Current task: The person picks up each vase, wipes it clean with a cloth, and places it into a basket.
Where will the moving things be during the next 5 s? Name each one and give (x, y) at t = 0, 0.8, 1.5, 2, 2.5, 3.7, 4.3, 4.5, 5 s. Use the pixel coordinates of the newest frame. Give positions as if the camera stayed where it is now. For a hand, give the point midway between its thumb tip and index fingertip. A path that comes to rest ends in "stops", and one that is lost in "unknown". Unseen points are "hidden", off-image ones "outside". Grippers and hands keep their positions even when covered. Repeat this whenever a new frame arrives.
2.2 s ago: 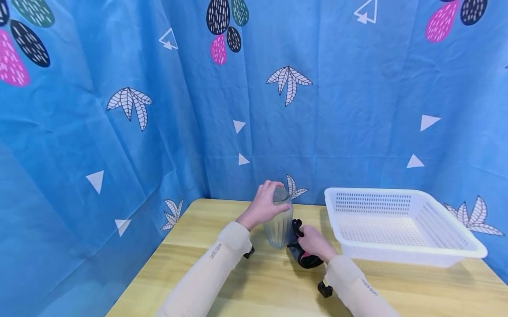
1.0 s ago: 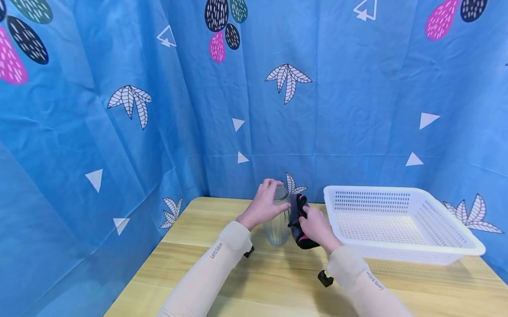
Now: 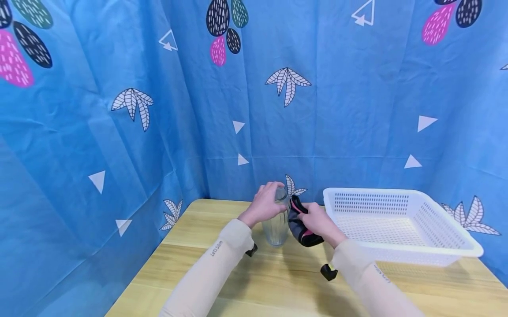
dark gray and pink cloth: (302, 224) (301, 224) (302, 243) (300, 207) (302, 220) (302, 224) (301, 208) (304, 216) (302, 238)
right hand: (293, 213) (296, 215) (293, 236) (291, 197) (297, 211) (293, 212) (295, 197) (297, 206) (295, 227)

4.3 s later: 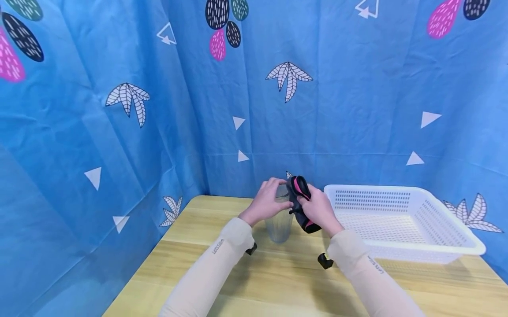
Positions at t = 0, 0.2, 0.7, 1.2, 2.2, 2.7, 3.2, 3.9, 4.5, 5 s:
dark gray and pink cloth: (302, 206) (305, 214) (303, 235) (302, 234) (301, 219) (301, 242) (303, 220) (304, 221) (302, 235) (304, 206)
right hand: (296, 195) (297, 203) (296, 225) (291, 225) (292, 208) (290, 234) (292, 208) (297, 211) (295, 221) (302, 189)

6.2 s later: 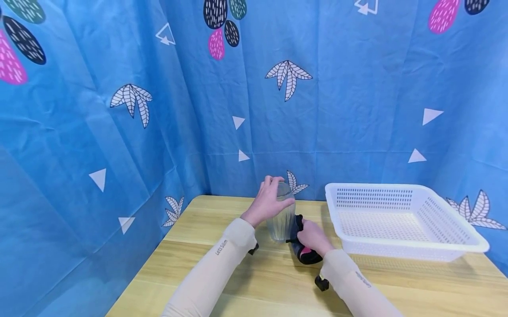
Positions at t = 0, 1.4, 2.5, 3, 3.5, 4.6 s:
dark gray and pink cloth: (303, 242) (301, 225) (301, 212) (301, 217) (302, 243) (301, 204)
right hand: (297, 230) (298, 207) (294, 191) (299, 200) (295, 227) (294, 186)

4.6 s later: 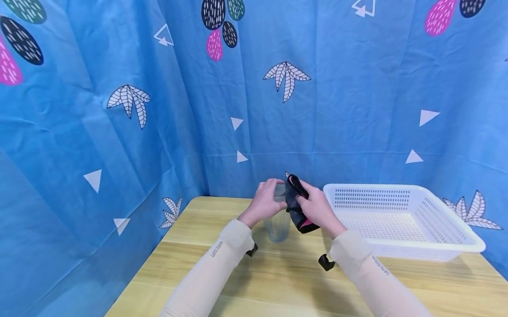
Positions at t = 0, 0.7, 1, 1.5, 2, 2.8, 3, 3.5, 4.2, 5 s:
dark gray and pink cloth: (299, 205) (301, 245) (301, 239) (301, 212) (302, 216) (302, 245) (301, 233) (297, 202) (302, 239) (301, 219)
right hand: (292, 187) (295, 231) (293, 226) (292, 193) (298, 202) (294, 235) (292, 223) (290, 185) (295, 228) (292, 202)

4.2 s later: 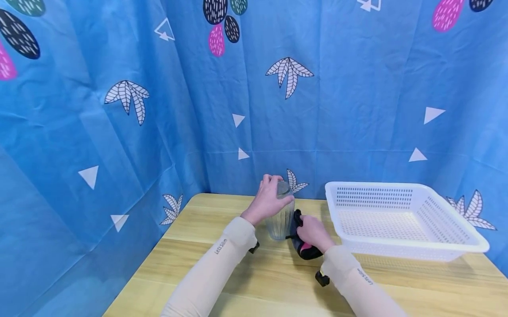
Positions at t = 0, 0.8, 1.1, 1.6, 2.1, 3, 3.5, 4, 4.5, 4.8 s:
dark gray and pink cloth: (303, 238) (303, 217) (301, 203) (302, 227) (302, 243) (303, 211) (304, 242) (303, 237) (304, 210) (302, 207)
right hand: (297, 226) (294, 200) (292, 185) (299, 210) (295, 228) (297, 192) (297, 226) (294, 223) (295, 190) (297, 190)

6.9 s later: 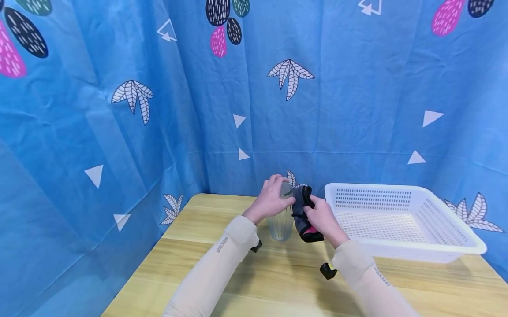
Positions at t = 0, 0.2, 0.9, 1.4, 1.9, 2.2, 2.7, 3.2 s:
dark gray and pink cloth: (305, 214) (305, 223) (305, 240) (306, 211) (306, 213) (306, 229) (306, 241) (306, 214)
right hand: (301, 202) (301, 211) (297, 229) (298, 195) (302, 199) (302, 217) (299, 233) (296, 199)

